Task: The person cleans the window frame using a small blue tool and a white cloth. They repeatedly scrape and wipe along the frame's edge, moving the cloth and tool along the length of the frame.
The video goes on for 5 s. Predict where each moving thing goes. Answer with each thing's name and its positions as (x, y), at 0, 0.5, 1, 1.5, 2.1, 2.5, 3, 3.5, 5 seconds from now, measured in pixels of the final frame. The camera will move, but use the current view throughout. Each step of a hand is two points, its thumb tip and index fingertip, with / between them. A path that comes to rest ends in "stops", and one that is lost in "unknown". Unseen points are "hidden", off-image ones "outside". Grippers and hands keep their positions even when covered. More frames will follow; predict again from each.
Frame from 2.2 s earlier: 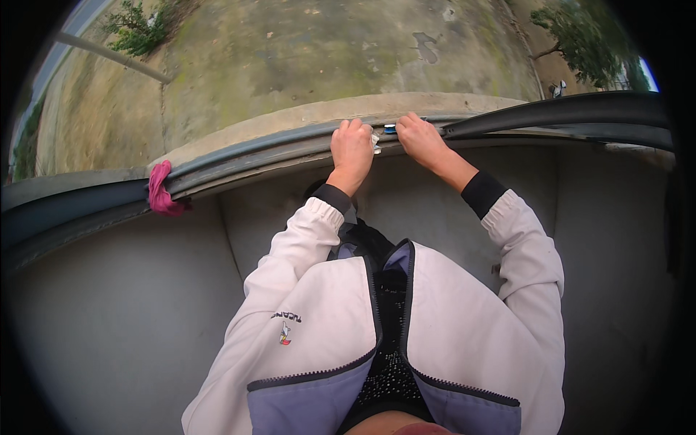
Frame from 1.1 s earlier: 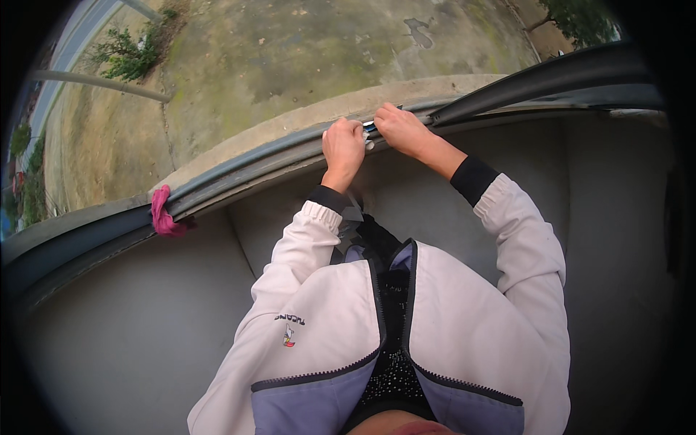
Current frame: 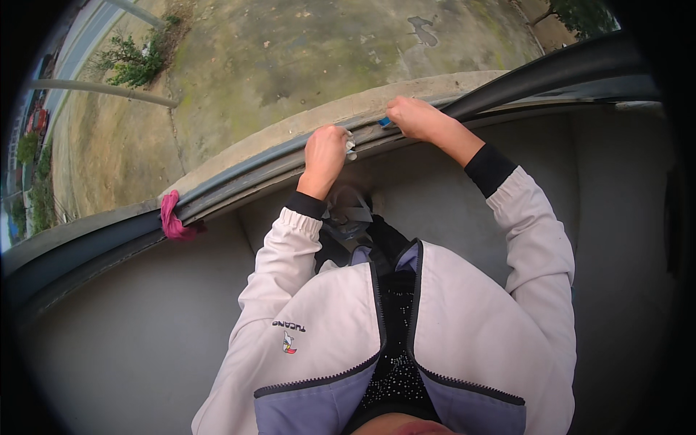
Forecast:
small blue and white flat scraper: (385, 122) (383, 123) (374, 127) (376, 128) (374, 127) (376, 128) (375, 128) (377, 127) (357, 226)
crumpled white cloth with blue patches: (350, 146) (362, 140) (366, 139) (361, 143) (364, 135) (358, 136) (362, 134) hidden (327, 239)
left hand: (345, 135)/(346, 135) (355, 135)/(358, 134) (360, 132)/(363, 128) (357, 134)/(361, 134) (354, 139)/(359, 136) (348, 138)/(351, 137) (354, 136)/(358, 130) (362, 138)/(365, 136) (325, 236)/(325, 234)
right hand: (399, 121)/(399, 121) (394, 119)/(393, 119) (389, 125)/(387, 124) (392, 125)/(390, 124) (392, 125)/(389, 125) (392, 125)/(389, 125) (394, 126)/(391, 126) (392, 125)/(390, 125) (358, 224)/(359, 224)

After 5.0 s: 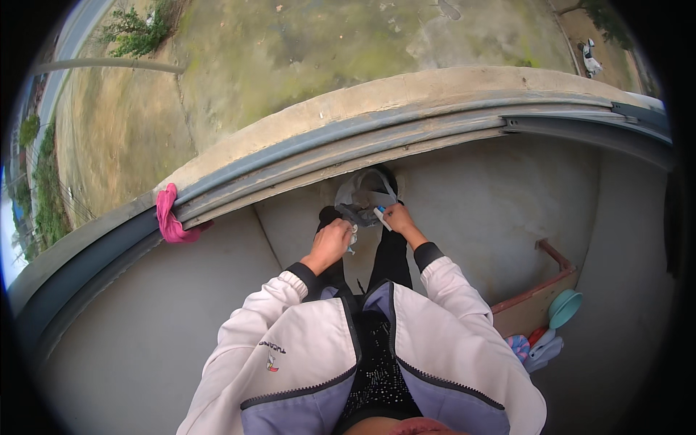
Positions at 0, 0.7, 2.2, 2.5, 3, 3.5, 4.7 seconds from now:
small blue and white flat scraper: (382, 215) (476, 162) (476, 173) (478, 172) (473, 179) (474, 181) (479, 197)
crumpled white cloth with blue patches: (352, 236) (412, 131) hidden (377, 120) hidden hidden hidden
left hand: (350, 232)/(350, 230) (405, 131)/(416, 123) (400, 126)/(404, 128) (374, 113)/(384, 117) (380, 127)/(381, 129) (472, 114)/(471, 112) (457, 105)/(454, 107)
right hand: (383, 214)/(384, 213) (486, 178)/(486, 169) (485, 187)/(484, 180) (485, 186)/(485, 178) (481, 193)/(481, 186) (481, 195)/(481, 188) (482, 213)/(483, 205)

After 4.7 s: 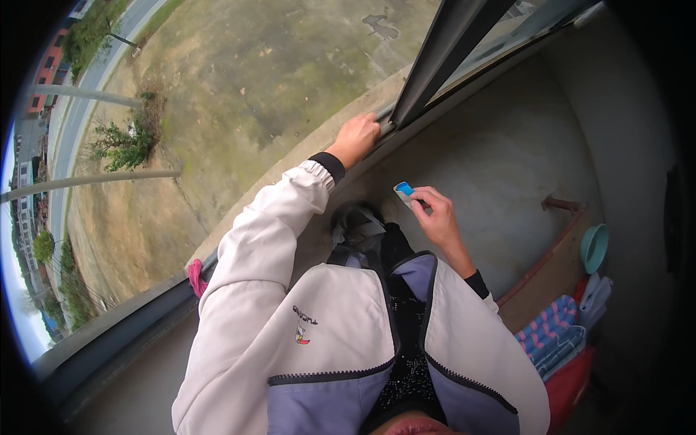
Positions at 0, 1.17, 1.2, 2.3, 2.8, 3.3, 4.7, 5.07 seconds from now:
small blue and white flat scraper: (406, 192) (414, 177) (414, 177) (397, 139) (392, 143) (385, 148) (300, 215) (289, 224)
crumpled white cloth with blue patches: hidden (391, 129) (389, 132) (280, 230) (278, 223) (278, 223) (237, 274) (241, 270)
left hand: (369, 134)/(369, 135) (383, 147)/(382, 148) (378, 151)/(376, 152) (274, 226)/(274, 219) (273, 223)/(270, 215) (273, 225)/(270, 216) (230, 275)/(231, 273) (242, 266)/(244, 266)
right hand: (414, 203)/(412, 197) (423, 188)/(423, 182) (422, 187)/(422, 182) (414, 136)/(410, 136) (406, 141)/(403, 140) (396, 145)/(392, 144) (308, 212)/(310, 211) (299, 221)/(301, 220)

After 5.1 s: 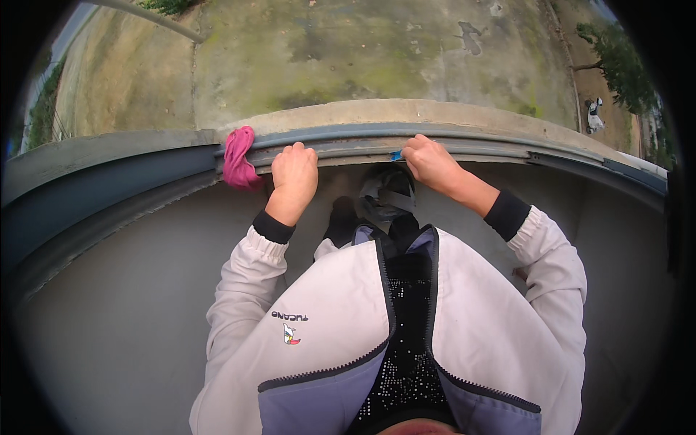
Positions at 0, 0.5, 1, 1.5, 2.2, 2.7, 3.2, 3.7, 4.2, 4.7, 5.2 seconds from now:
small blue and white flat scraper: (396, 156) (338, 158) (336, 157) (357, 155) (399, 217) (416, 212) (479, 155) (466, 153) (403, 152) (423, 155) (422, 155)
crumpled white cloth with blue patches: (303, 167) (313, 163) (322, 160) (331, 165) (380, 211) (377, 217) (330, 194) (295, 168) (297, 169) (282, 171) (313, 162)
left hand: (304, 164)/(305, 164) (320, 159)/(323, 160) (320, 159)/(324, 155) (330, 159)/(337, 155) (380, 204)/(382, 206) (377, 212)/(378, 213) (327, 188)/(327, 181) (288, 158)/(287, 155) (289, 160)/(288, 157) (276, 163)/(275, 160) (305, 156)/(304, 155)
right hand: (411, 161)/(412, 160) (356, 163)/(355, 163) (351, 160)/(347, 158) (375, 164)/(371, 159) (399, 212)/(402, 211) (419, 216)/(419, 212) (487, 165)/(488, 163) (475, 160)/(478, 160) (416, 158)/(420, 156) (432, 159)/(435, 157) (433, 159)/(435, 159)

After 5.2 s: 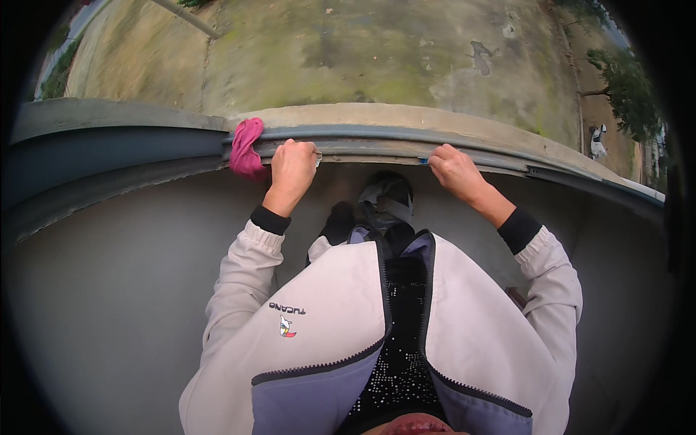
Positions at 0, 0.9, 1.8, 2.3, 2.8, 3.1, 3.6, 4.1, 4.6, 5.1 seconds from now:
small blue and white flat scraper: (423, 161) (385, 155) (399, 158) (456, 167) (453, 168) (435, 165) (429, 163) (392, 161) (357, 161) (344, 160)
left hand: (311, 152)/(310, 151) (311, 154)/(311, 156) (312, 161)/(313, 157) (310, 163)/(312, 157) (310, 163)/(312, 158) (311, 161)/(312, 157) (312, 162)/(315, 158) (315, 162)/(316, 160) (323, 162)/(322, 166) (312, 160)/(313, 160)
right hand: (434, 166)/(436, 166) (401, 159)/(398, 157) (417, 160)/(413, 155) (467, 169)/(466, 166) (463, 172)/(461, 168) (448, 170)/(446, 166) (440, 167)/(437, 163) (403, 165)/(400, 162) (367, 166)/(364, 162) (359, 165)/(356, 164)

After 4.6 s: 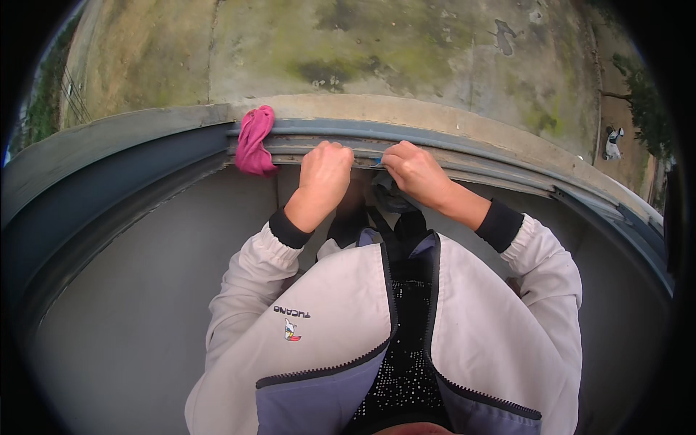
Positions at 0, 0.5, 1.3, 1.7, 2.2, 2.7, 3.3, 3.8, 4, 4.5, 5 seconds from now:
small blue and white flat scraper: (380, 162) (365, 160) (362, 157) (360, 160) (364, 160) (368, 160) (413, 202) (401, 209) (406, 211) (535, 206) (537, 189)
crumpled white cloth with blue patches: (335, 170) (333, 170) (341, 191) (346, 185) (366, 186) (343, 190) (376, 226) (374, 226) (380, 226) (437, 230) (443, 215)
left hand: (341, 161)/(340, 164) (330, 159)/(331, 158) (333, 176)/(336, 156) (339, 178)/(349, 162) (350, 174)/(359, 157) (333, 177)/(345, 161) (374, 212)/(385, 205) (371, 215)/(381, 209) (379, 214)/(389, 208) (437, 216)/(449, 209) (441, 201)/(453, 193)
right hand: (390, 169)/(387, 164) (381, 167)/(379, 165) (379, 167)/(375, 164) (379, 167)/(375, 163) (381, 166)/(377, 163) (381, 169)/(382, 164) (413, 202)/(415, 201) (401, 202)/(406, 204) (408, 209)/(410, 207) (535, 219)/(539, 215) (544, 201)/(543, 195)

